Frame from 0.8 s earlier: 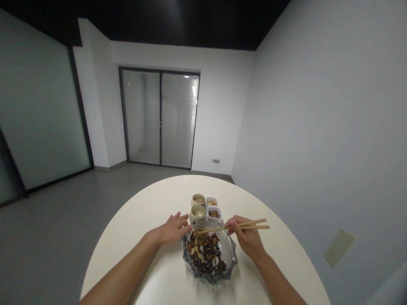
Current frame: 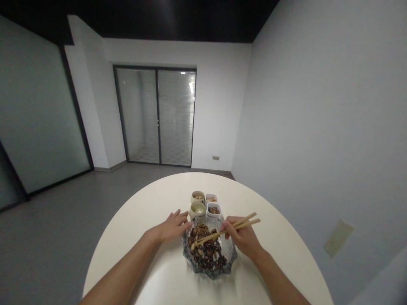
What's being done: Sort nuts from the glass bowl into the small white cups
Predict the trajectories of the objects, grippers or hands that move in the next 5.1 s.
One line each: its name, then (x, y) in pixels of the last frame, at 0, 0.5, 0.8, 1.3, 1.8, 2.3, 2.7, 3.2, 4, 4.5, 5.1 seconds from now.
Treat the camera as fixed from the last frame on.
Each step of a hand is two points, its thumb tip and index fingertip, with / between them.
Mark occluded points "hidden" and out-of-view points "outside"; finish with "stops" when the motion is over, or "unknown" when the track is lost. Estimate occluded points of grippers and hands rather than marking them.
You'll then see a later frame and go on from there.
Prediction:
pair of wooden chopsticks: (227, 230) (236, 220) (234, 220) (234, 220) (235, 220) (236, 220) (235, 220) (237, 220) (238, 219) (238, 219) (227, 195)
pale nut: (196, 244) (205, 225) (204, 225) (204, 225) (204, 225) (206, 225) (206, 225) (207, 224) (208, 222) (208, 223) (203, 196)
right hand: (221, 220)/(221, 235) (234, 210)/(230, 221) (232, 211)/(230, 223) (232, 211)/(230, 223) (232, 211)/(230, 223) (233, 210)/(229, 221) (232, 210)/(230, 222) (233, 210)/(232, 223) (233, 208)/(230, 220) (234, 209)/(230, 220) (222, 187)/(218, 196)

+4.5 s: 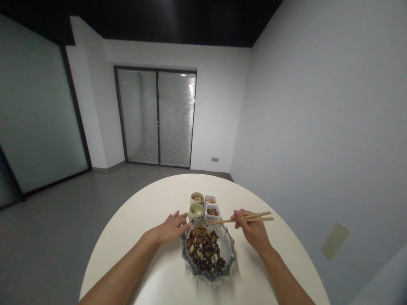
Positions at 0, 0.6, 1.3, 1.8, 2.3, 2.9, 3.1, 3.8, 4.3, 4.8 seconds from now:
pair of wooden chopsticks: (238, 219) (228, 197) (218, 194) (229, 225) (223, 232) (221, 231) (222, 230) (224, 229) (230, 223) (234, 220)
pale nut: (209, 224) (202, 197) hidden hidden hidden hidden hidden hidden hidden hidden
pale oval nut: (192, 249) (192, 249) (192, 249) (192, 249) (192, 249) (191, 248) (191, 246) (194, 242) (202, 231) (207, 227)
right hand: (235, 210)/(231, 221) (223, 188)/(219, 197) (213, 189)/(212, 197) (226, 215)/(222, 227) (218, 222)/(218, 234) (217, 221)/(217, 231) (218, 220)/(217, 232) (218, 221)/(218, 232) (226, 214)/(226, 226) (229, 212)/(228, 224)

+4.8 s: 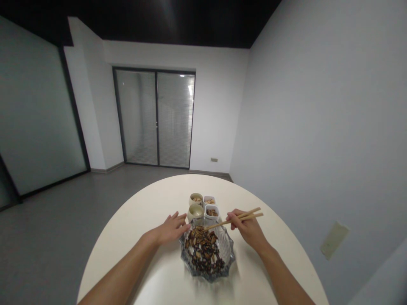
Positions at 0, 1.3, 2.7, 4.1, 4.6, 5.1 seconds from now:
pair of wooden chopsticks: (233, 220) (234, 219) (235, 217) (229, 208) (227, 229) (226, 230)
right hand: (228, 212)/(227, 224) (230, 211)/(228, 221) (234, 207)/(229, 217) (230, 198)/(224, 209) (223, 216)/(221, 230) (221, 218)/(221, 231)

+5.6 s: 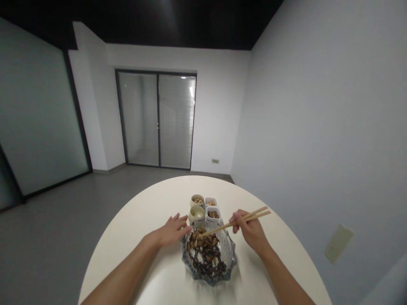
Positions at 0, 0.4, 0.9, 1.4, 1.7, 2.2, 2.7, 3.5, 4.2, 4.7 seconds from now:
pair of wooden chopsticks: (234, 224) (244, 214) (245, 209) (247, 207) (245, 208) (243, 208) (231, 198) (233, 206) (239, 236) (240, 231)
tan nut: (201, 236) (208, 216) (213, 207) (218, 201) (217, 202) (214, 203) (204, 194) hidden hidden hidden
right hand: (233, 211)/(230, 223) (248, 203)/(240, 212) (255, 200)/(247, 208) (255, 198)/(250, 206) (253, 198)/(248, 207) (251, 199)/(246, 207) (238, 190)/(231, 196) (235, 194)/(229, 205) (234, 213)/(234, 234) (239, 211)/(237, 228)

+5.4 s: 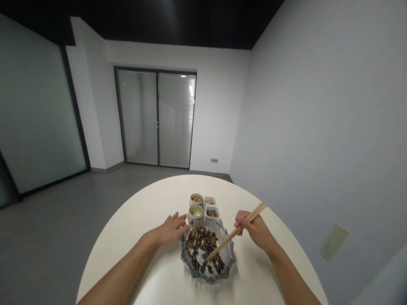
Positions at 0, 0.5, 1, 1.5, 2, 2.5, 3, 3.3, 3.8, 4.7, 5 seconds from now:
pair of wooden chopsticks: (236, 231) (231, 223) (233, 228) (233, 238) (235, 220) (236, 223) (239, 221) (241, 220) (239, 221) (238, 218) (238, 217)
right hand: (237, 216)/(236, 227) (227, 219)/(228, 224) (228, 224)/(230, 230) (228, 231)/(232, 237) (232, 217)/(232, 221) (232, 218)/(230, 224) (234, 217)/(232, 221) (236, 216)/(232, 219) (234, 216)/(229, 214) (229, 212)/(225, 209) (230, 212)/(229, 216)

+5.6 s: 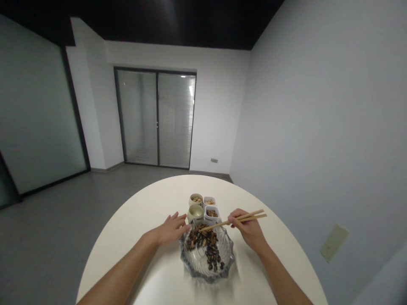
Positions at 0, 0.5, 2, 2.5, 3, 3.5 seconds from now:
right hand: (227, 216)/(229, 221) (225, 220)/(225, 223) (227, 217)/(224, 217) (230, 214)/(228, 214) (231, 211)/(229, 210) (227, 213)/(224, 213)

